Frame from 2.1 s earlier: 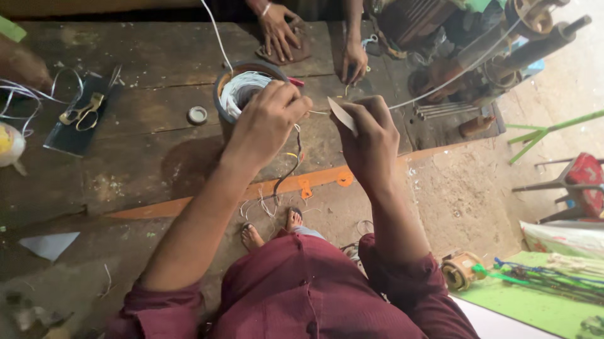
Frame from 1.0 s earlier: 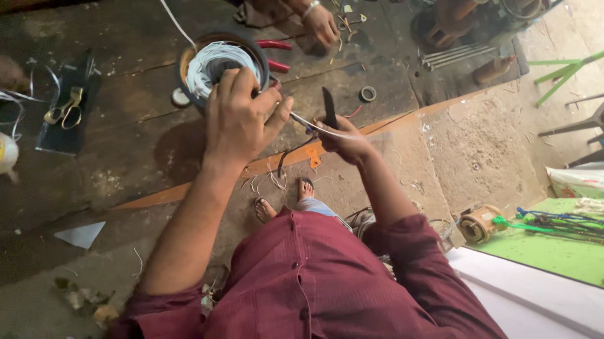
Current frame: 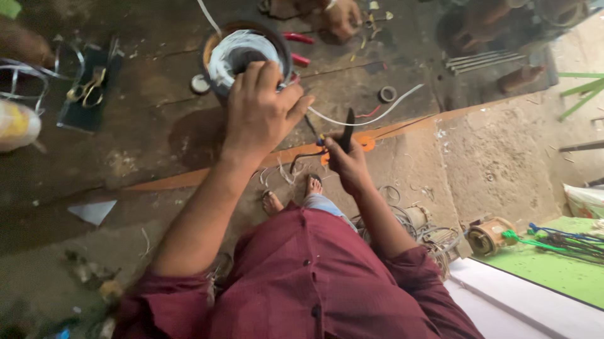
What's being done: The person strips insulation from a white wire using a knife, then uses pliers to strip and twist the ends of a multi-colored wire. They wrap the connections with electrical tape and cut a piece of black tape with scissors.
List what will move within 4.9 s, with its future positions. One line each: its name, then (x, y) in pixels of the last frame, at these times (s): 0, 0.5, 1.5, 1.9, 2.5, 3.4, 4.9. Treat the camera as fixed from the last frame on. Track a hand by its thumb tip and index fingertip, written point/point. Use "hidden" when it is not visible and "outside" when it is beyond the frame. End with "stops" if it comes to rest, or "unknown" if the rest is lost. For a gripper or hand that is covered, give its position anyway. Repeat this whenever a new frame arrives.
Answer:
dark-bladed knife: (347, 134) (349, 128) (356, 123) (360, 125) (360, 135) (366, 149) (352, 145)
white lead wire: (361, 123) (356, 119) (374, 111) (375, 116) (370, 117) (354, 83) (363, 99)
black cable with multi-colored wires: (320, 143) (314, 143) (328, 134) (330, 137) (325, 144) hidden hidden
left hand: (312, 100)/(296, 89) (313, 96)/(297, 88) (320, 92)/(305, 89) (322, 95)/(308, 91) (318, 102)/(304, 97) (299, 118)/(293, 124) (307, 114)/(293, 112)
right hand: (328, 138)/(326, 135) (328, 136)/(327, 139) (338, 129)/(334, 129) (342, 132)/(339, 129) (340, 143)/(337, 144) (347, 162)/(343, 160) (336, 158)/(333, 156)

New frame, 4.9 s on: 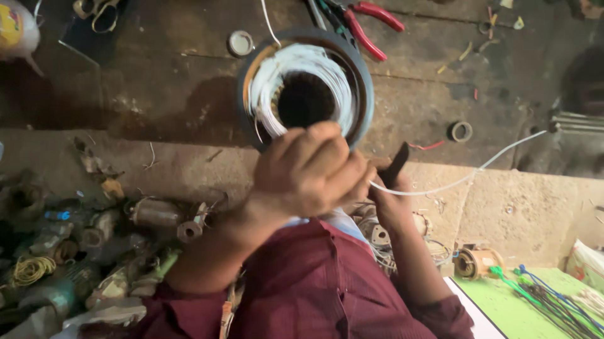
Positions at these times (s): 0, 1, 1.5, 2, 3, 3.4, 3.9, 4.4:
dark-bladed knife: (394, 168) (385, 154) (385, 156) (384, 156) (384, 155) (387, 154) (392, 157) (392, 162)
white lead wire: (453, 185) (457, 180) (465, 181) (455, 180) (458, 178) (463, 178) (463, 181) (438, 196)
left hand: (370, 166)/(353, 153) (351, 152)/(356, 144) (356, 154)/(359, 143) (350, 154)/(361, 141) (350, 153)/(360, 142) (357, 151)/(358, 142) (354, 153)/(359, 144) (357, 155)/(349, 149)
right hand: (370, 175)/(368, 170) (362, 164)/(358, 161) (362, 164)/(359, 158) (362, 166)/(358, 158) (362, 165)/(359, 157) (363, 164)/(361, 158) (369, 166)/(365, 161) (367, 171)/(365, 161)

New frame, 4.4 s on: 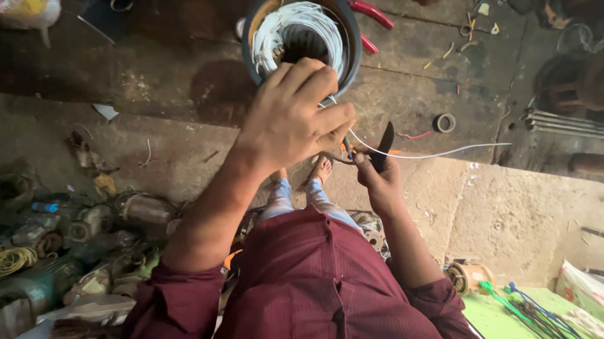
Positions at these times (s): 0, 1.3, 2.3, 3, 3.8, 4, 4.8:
dark-bladed knife: (382, 150) (381, 129) (454, 172) (429, 183) (407, 137) (401, 143) (498, 177)
white lead wire: (420, 156) (424, 152) (444, 184) (483, 161) (505, 148) (496, 153) (474, 164)
left hand: (348, 121)/(340, 113) (349, 114)/(342, 105) (406, 178)/(412, 163) (401, 148)/(395, 136) (390, 147)/(377, 139) (393, 162)/(384, 151) (386, 171)/(367, 161)
right hand: (358, 158)/(357, 150) (368, 136)/(362, 138) (412, 169)/(417, 169) (433, 176)/(423, 153) (410, 156)/(394, 120) (408, 159)/(392, 131) (512, 161)/(504, 144)

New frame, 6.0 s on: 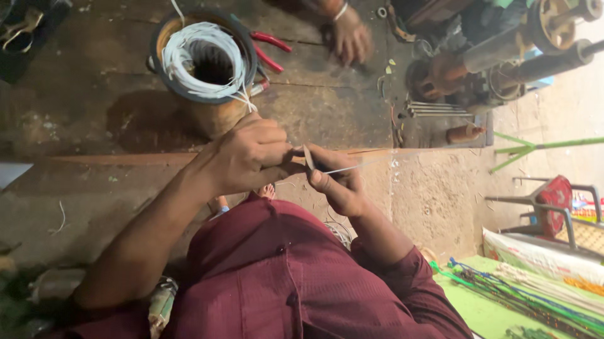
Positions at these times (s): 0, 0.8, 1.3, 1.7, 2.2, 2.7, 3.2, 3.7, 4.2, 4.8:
dark-bladed knife: (310, 161) (353, 166) (320, 175) (476, 212) (353, 167) (518, 217) (373, 160) (461, 176) (355, 162) (418, 162)
white lead wire: (335, 170) (325, 163) (349, 181) (317, 169) (318, 160) (315, 162) (340, 158) (334, 164) (316, 142) (305, 143)
left hand: (291, 175)/(284, 163) (301, 160)/(278, 154) (301, 169)/(282, 160) (307, 169)/(280, 165) (316, 162)/(302, 156) (311, 163)/(289, 159) (353, 164)/(343, 154) (343, 167)/(322, 162) (341, 148)/(336, 127) (336, 147)/(334, 133)
right hand: (313, 175)/(299, 149) (349, 176)/(345, 153) (322, 191)/(318, 169) (447, 233)/(448, 205) (353, 191)/(341, 155) (478, 220)/(472, 216) (372, 179)/(367, 156) (451, 175)/(441, 146) (354, 179)/(353, 137) (412, 177)/(415, 143)

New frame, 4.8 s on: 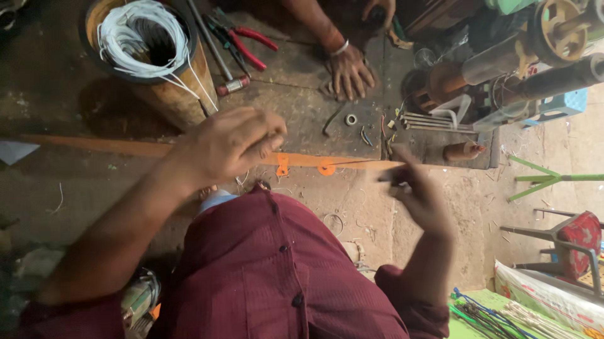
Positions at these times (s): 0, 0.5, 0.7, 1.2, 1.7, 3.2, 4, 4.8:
dark-bladed knife: (394, 176) (263, 73) (263, 73) (263, 73) (263, 73) hidden hidden hidden
white lead wire: (260, 141) (229, 128) (229, 128) (229, 128) (229, 128) (226, 171) stops
black cable with multi-colored wires: hidden (217, 134) (217, 134) (210, 161) (169, 176) (207, 175) stops
left hand: (283, 146)/(280, 131) (127, 115)/(132, 116) (212, 138)/(200, 125) (221, 169)/(223, 164) (184, 180)/(185, 181) (219, 182)/(220, 173) (218, 184)/(221, 177) (216, 180)/(221, 165)
right hand: (389, 192)/(395, 154) (293, 117)/(302, 98) (278, 140)/(276, 129) (235, 163)/(220, 153) (237, 185)/(236, 181) (217, 220)/(221, 212) (224, 221)/(229, 216) (221, 226)/(222, 226)

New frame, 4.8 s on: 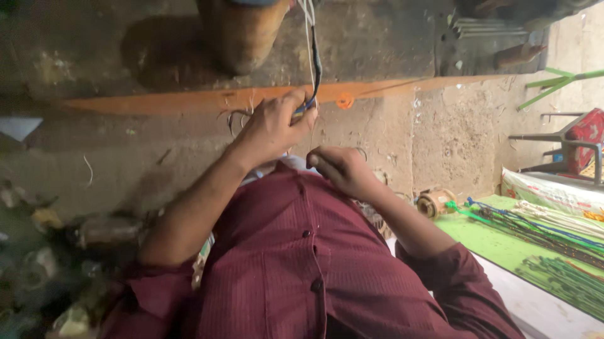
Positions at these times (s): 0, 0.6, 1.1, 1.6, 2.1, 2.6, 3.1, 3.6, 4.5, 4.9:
white lead wire: (314, 100) (314, 98) (316, 103) (316, 100) (317, 98) (315, 101) (320, 100) (320, 100) (305, 91) (283, 90)
black cable with multi-colored wires: (307, 105) (306, 105) (307, 108) (311, 104) (310, 107) (309, 104) (314, 106) (312, 106) (303, 99) (280, 96)
left hand: (316, 112)/(311, 97) (316, 115)/(307, 112) (322, 118)/(307, 114) (321, 112)/(311, 111) (319, 115)/(314, 109) (321, 114)/(309, 111) (325, 115)/(316, 112) (324, 115)/(317, 111) (315, 106)/(304, 103) (297, 104)/(288, 104)
right hand: (314, 161)/(313, 161) (334, 149)/(332, 148) (336, 114)/(332, 110) (319, 142)/(314, 137) (335, 116)/(337, 116) (334, 141)/(330, 138) (339, 112)/(335, 112) (325, 142)/(319, 138) (321, 128)/(322, 112) (301, 115)/(297, 119)

